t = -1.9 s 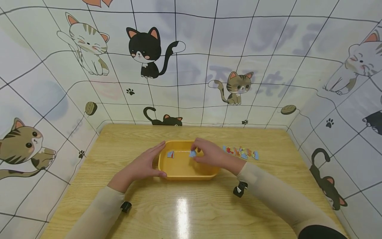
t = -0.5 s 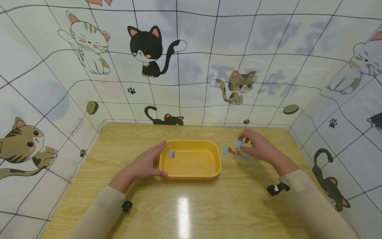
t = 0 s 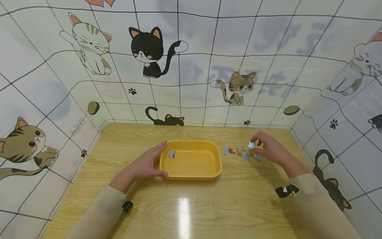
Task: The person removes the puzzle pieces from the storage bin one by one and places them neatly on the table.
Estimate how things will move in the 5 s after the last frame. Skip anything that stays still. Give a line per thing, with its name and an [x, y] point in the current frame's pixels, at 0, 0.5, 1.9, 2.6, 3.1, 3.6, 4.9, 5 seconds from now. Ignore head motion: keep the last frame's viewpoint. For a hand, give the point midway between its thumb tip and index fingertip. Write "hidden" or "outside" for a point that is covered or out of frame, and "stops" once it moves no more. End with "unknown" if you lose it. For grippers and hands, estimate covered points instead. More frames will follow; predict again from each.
light blue puzzle piece: [252, 145] [261, 147] [265, 154] [265, 155] hidden hidden [265, 156] [265, 156]
right hand: [254, 147] [263, 148] [267, 156] [266, 156] [262, 151] [238, 144] [187, 153] [186, 154]

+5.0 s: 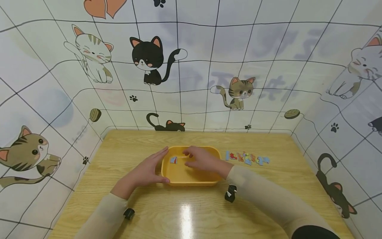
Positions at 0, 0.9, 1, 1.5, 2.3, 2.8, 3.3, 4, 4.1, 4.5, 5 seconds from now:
blue puzzle piece with red edge: [173, 159] [173, 159] [173, 159] [173, 161] [174, 162] [174, 162] [175, 164] [184, 162] [186, 160] [195, 157] [206, 153]
right hand: [187, 159] [178, 159] [177, 159] [178, 161] [178, 163] [178, 164] [178, 165] [187, 164] [189, 162] [196, 159] [208, 155]

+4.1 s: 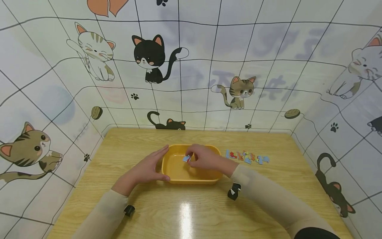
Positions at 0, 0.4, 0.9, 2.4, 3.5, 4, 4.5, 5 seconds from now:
blue puzzle piece with red edge: [187, 158] [196, 155] [206, 151] [243, 148] [270, 153] [275, 156] stops
right hand: [189, 160] [196, 157] [208, 153] [245, 149] [272, 153] [276, 157] stops

